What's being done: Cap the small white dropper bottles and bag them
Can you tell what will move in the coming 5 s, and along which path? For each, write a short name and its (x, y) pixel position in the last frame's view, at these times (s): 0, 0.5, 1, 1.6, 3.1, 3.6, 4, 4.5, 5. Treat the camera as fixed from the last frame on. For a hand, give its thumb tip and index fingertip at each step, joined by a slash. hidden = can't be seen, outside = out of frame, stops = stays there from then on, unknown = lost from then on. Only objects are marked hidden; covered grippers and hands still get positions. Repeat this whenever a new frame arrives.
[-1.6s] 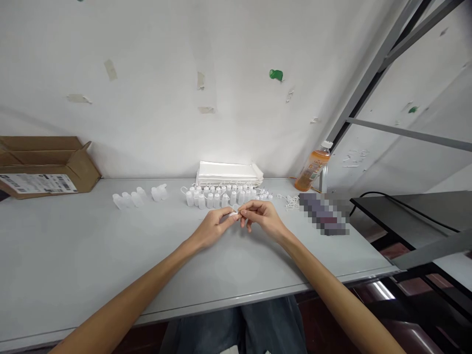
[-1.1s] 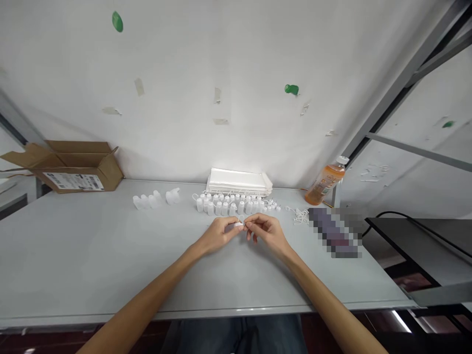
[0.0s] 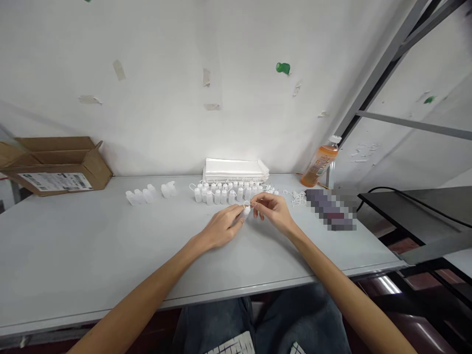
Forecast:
small white dropper bottle with tethered cap: (246, 210) (239, 214) (192, 204) stops
small white dropper bottle: (172, 190) (172, 190) (172, 190) (172, 190) (154, 175) (250, 208) (253, 216) (252, 216) (252, 212)
white plastic tether ring with tip cap: hidden hidden hidden hidden hidden hidden hidden (288, 178) (257, 208)
left hand: (245, 217)/(247, 221) (240, 222)/(238, 221) (197, 209)/(193, 207) (203, 208)/(194, 208) (149, 173)/(148, 170) (258, 211)/(259, 201) (260, 218)/(258, 221) (257, 217)/(256, 218) (256, 214)/(255, 211)
right hand: (252, 204)/(251, 206) (253, 204)/(252, 204) (252, 205)/(253, 211) (253, 205)/(256, 212) (297, 180)/(294, 185) (302, 188)/(298, 188) (290, 193)/(286, 193) (290, 180)/(289, 181) (261, 207)/(260, 208)

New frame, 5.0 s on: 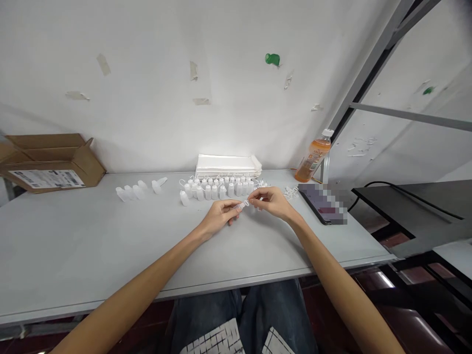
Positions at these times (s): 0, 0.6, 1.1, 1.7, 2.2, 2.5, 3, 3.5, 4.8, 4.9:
left hand: (244, 208)/(245, 206) (245, 208)/(245, 205) (243, 208)/(243, 205) (241, 203)/(242, 208) (238, 199)/(237, 213) (239, 200)/(236, 212) (237, 202)/(244, 206) (239, 206)/(242, 193) (231, 209)/(244, 202) (233, 208)/(244, 201)
right hand: (250, 201)/(249, 203) (247, 202)/(245, 203) (243, 204)/(241, 205) (245, 205)/(239, 205) (243, 207)/(237, 207) (240, 212)/(237, 210) (239, 210)/(239, 208) (243, 204)/(244, 201) stops

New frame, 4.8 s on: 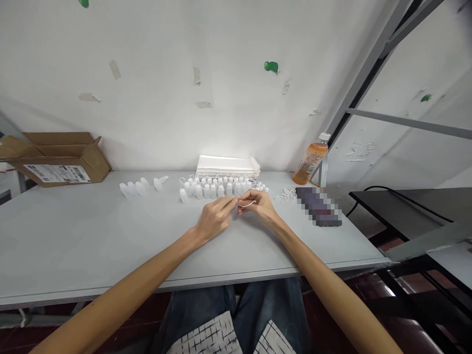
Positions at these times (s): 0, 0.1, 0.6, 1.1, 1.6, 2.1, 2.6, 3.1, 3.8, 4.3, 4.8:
white plastic tether ring with tip cap: (248, 204) (248, 204) (246, 205) (239, 204) (239, 201) (239, 204) stops

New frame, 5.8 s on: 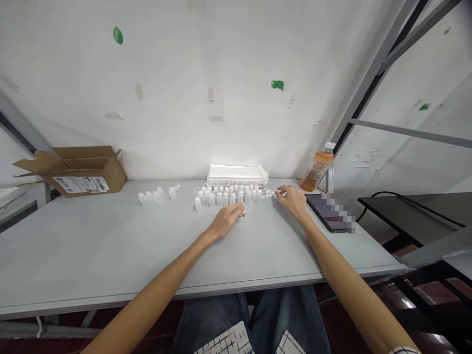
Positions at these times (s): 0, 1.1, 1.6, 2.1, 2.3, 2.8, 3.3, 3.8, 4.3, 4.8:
small white nozzle cap: (275, 194) (265, 198) (248, 211) (251, 209) (250, 208) (252, 209) stops
left hand: (243, 206)/(240, 219) (247, 213)/(237, 220) (241, 219)/(245, 208) (245, 214)/(251, 213) (244, 214)/(250, 209) (246, 215)/(251, 209) (246, 217)/(253, 213) (248, 216)/(255, 216) (250, 216)/(253, 221) (251, 215)/(251, 224)
right hand: (279, 192)/(278, 190) (264, 201)/(264, 202) (248, 214)/(244, 211) (251, 212)/(248, 210) (251, 209)/(249, 211) (252, 204)/(254, 212) (249, 207)/(257, 219) stops

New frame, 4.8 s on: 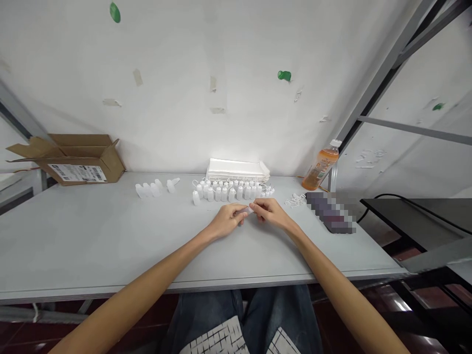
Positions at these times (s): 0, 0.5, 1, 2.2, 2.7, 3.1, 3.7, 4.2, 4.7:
small white dropper bottle: (247, 209) (246, 209) (244, 209) (246, 209) (245, 212) (244, 205) (236, 200) (236, 199) (242, 205)
small white nozzle cap: (251, 208) (250, 207) (249, 208) (250, 206) (248, 209) (248, 204) (235, 193) (237, 194) (245, 204)
left hand: (249, 212)/(249, 222) (248, 212)/(250, 217) (247, 212)/(247, 221) (251, 211)/(248, 220) (249, 218)/(242, 226) (247, 210)/(247, 213) (245, 199)/(239, 203) (244, 200)/(235, 207) (245, 205)/(248, 212)
right hand: (249, 205)/(259, 216) (250, 205)/(254, 213) (249, 204)/(256, 215) (250, 200)/(259, 216) (248, 206)/(262, 215) (255, 195)/(252, 211) (245, 208)/(242, 206) (250, 203)/(253, 203) (252, 204)/(250, 200)

